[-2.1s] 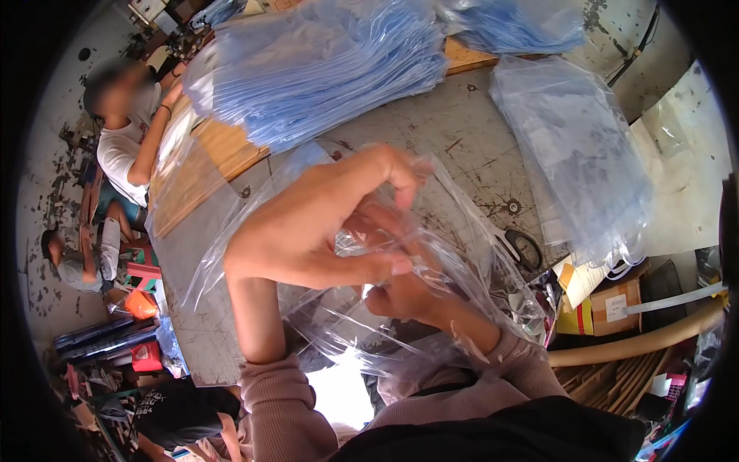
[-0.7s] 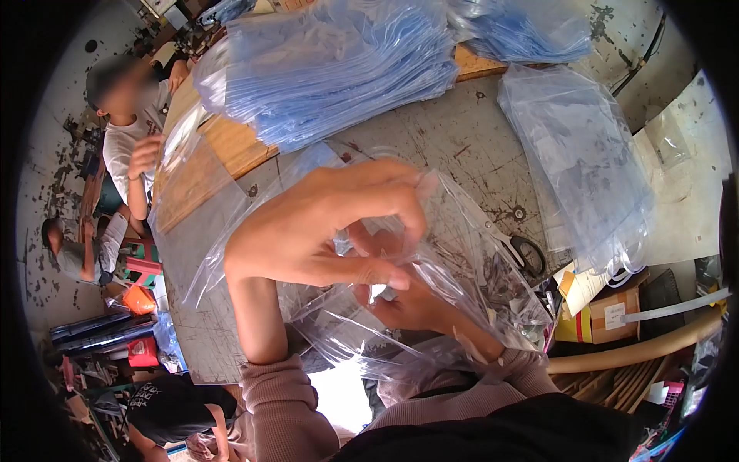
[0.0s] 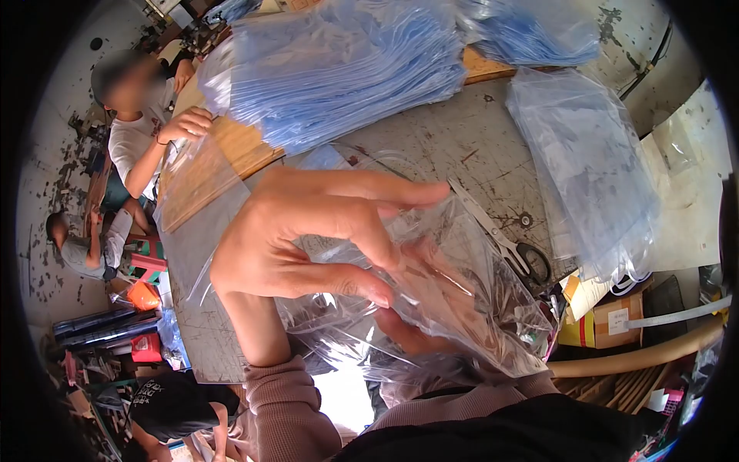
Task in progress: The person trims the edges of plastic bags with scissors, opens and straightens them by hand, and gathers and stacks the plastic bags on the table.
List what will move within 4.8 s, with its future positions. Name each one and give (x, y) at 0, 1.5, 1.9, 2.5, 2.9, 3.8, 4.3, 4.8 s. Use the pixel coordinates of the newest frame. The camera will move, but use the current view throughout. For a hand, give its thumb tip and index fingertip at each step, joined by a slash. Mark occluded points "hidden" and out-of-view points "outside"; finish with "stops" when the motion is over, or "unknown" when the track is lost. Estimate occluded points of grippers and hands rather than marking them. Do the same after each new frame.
clear plastic bag: (427, 303) (422, 308) (455, 329) (450, 360) (462, 344) (415, 293) (413, 286) (418, 304)
left hand: (355, 294)/(381, 265) (380, 287)/(381, 256) (445, 341)/(407, 334) (442, 374)/(430, 397) (445, 379)/(421, 340) (308, 216)/(301, 213) (287, 197)/(274, 205) (324, 221)/(303, 217)
right hand: (372, 316)/(364, 257) (506, 366)/(498, 352) (575, 349)/(572, 325) (456, 376)/(440, 343) (445, 323)/(450, 302) (523, 338)/(514, 282) (544, 288)/(534, 272) (557, 277)/(546, 260)

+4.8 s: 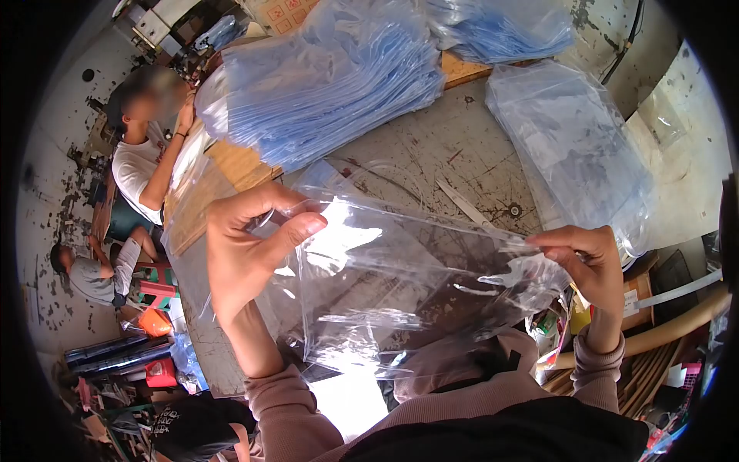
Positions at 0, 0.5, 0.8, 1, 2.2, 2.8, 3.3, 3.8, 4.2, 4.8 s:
clear plastic bag: (410, 289) (395, 273) (383, 284) (386, 287) (432, 311) (446, 266) (441, 268) (456, 244) (433, 257) (430, 240)
left hand: (319, 221)/(301, 219) (336, 193)/(306, 194) (338, 201)/(322, 192) (342, 202)/(335, 189) (462, 205)/(454, 183) (415, 227)/(408, 194) (382, 223)/(384, 212) (351, 212)/(343, 183) (330, 214)/(323, 198) (417, 332)/(430, 277)
right hand: (546, 256)/(531, 240) (475, 186)/(456, 138) (373, 175)/(380, 169) (401, 181)/(413, 178) (500, 199)/(508, 201) (569, 136)/(559, 138) (531, 132)/(527, 153) (524, 83)/(514, 89) (480, 287)/(482, 228) (480, 225)/(468, 175)

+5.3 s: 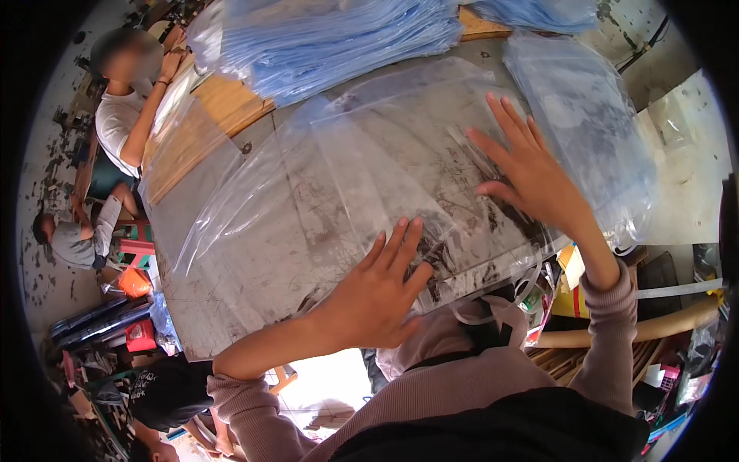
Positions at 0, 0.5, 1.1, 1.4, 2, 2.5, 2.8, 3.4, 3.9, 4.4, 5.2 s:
clear plastic bag: (427, 185) (442, 181) (469, 214) (459, 205) (439, 196) (425, 194) stops
left hand: (414, 309)/(423, 264) (406, 295)/(398, 293) (500, 354)/(498, 342) (498, 350)/(483, 342) (225, 158)/(246, 145) (301, 159)/(301, 135) (293, 159)/(294, 132) (296, 161)/(292, 134) (303, 168)/(290, 142) (320, 181)/(280, 149) (327, 189)/(305, 152)
right hand: (483, 185)/(472, 135) (453, 355)/(436, 326) (383, 199)/(361, 150) (320, 160)/(335, 121) (330, 154)/(324, 134) (333, 159)/(319, 126) (333, 159)/(316, 128) (327, 168)/(309, 134) (330, 173)/(312, 139) stops

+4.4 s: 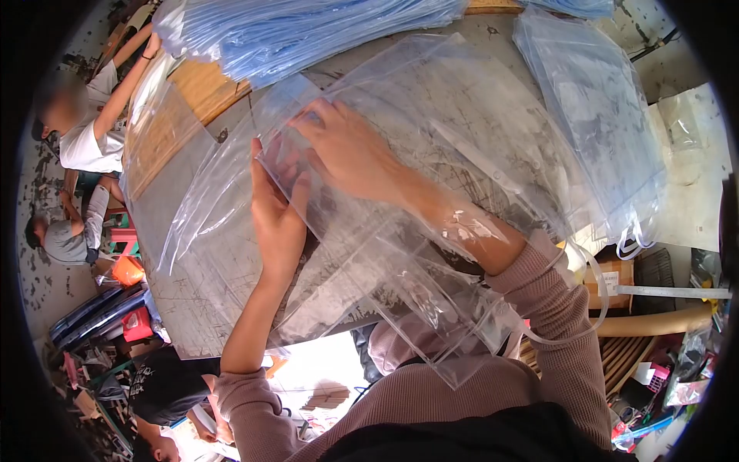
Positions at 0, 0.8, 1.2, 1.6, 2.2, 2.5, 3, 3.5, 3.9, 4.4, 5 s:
clear plastic bag: (416, 185) (419, 190) (416, 186) (419, 187) (418, 183) (421, 190) (389, 209) (430, 271) (401, 294) (396, 284) (413, 253)
left hand: (302, 175)/(255, 138) (310, 184)/(284, 141) (304, 177)/(278, 133) (304, 180)/(291, 136) (259, 144)/(265, 119) (254, 150)/(270, 141) (191, 179)/(205, 173) (334, 382)/(271, 367) (364, 404)/(330, 397) (364, 400)/(342, 401) (345, 374)/(333, 333)
right hand: (313, 156)/(293, 124) (313, 159)/(291, 129) (321, 140)/(292, 119) (322, 149)/(294, 123) (275, 167)/(269, 138) (278, 197)/(264, 158) (518, 291)/(486, 234) (448, 432)/(440, 414) (389, 423)/(369, 407) (378, 414)/(371, 408) (377, 399)/(365, 382)

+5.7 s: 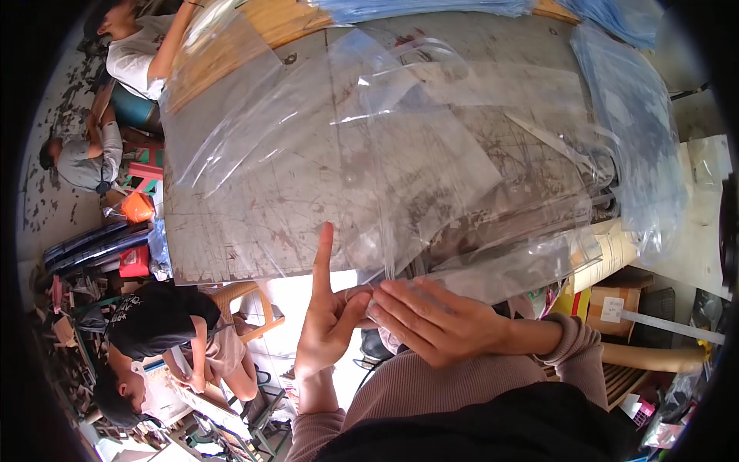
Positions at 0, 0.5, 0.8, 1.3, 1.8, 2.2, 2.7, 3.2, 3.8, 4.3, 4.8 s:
clear plastic bag: (468, 185) (474, 176) (473, 182) (478, 181) (456, 183) (456, 183) (458, 187) (455, 188) (521, 168) (489, 173) (484, 177)
left hand: (361, 298)/(321, 232) (371, 261)/(320, 197) (372, 221)/(333, 177) (323, 168)/(295, 112) (398, 206)/(379, 152) (301, 296)/(318, 282) (332, 289)/(354, 285) (323, 287)/(341, 285) (419, 322)/(439, 277) (388, 321)/(390, 313) (391, 306)/(368, 306)
right hand: (403, 331)/(382, 305) (398, 321)/(384, 297) (409, 346)/(385, 314) (390, 340)/(391, 249) (435, 263)/(445, 193) (448, 246)/(463, 180) (449, 249)/(463, 180) (460, 253)/(468, 179) (465, 333)/(498, 268) (475, 313)/(489, 287) (439, 310)/(439, 287)

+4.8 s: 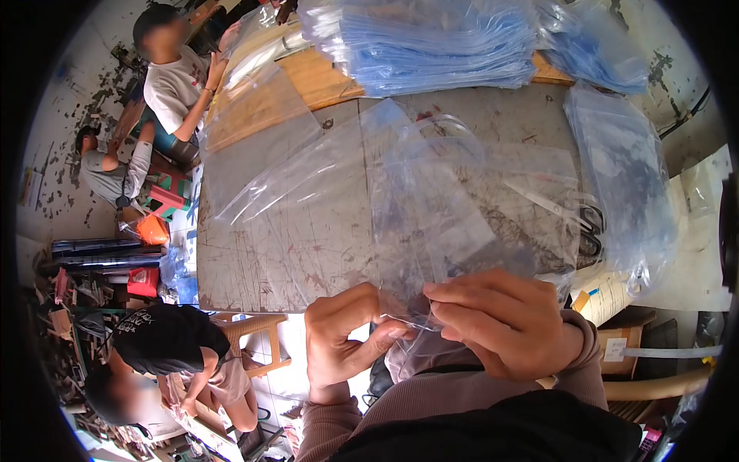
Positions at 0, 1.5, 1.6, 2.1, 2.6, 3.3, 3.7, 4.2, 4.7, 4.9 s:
clear plastic bag: (479, 237) (470, 231) (471, 233) (478, 231) (483, 223) (677, 156) (634, 174) (656, 181) (640, 169) (640, 169)
left hand: (414, 325)/(395, 328) (345, 317)/(374, 295) (352, 316)/(373, 292) (367, 305)/(336, 263) (326, 267)/(312, 223) (649, 22)/(642, 31) (582, 88)/(577, 86) (617, 192)/(632, 186) (565, 198)/(580, 194) (504, 183)/(518, 172)
right hand: (448, 329)/(448, 310) (401, 348)/(379, 316) (396, 350)/(378, 316) (398, 360)/(376, 310) (465, 353)/(454, 287) (707, 300)/(719, 277) (652, 243)/(661, 227) (717, 229)/(722, 216) (611, 230)/(619, 214) (597, 225)/(610, 210)

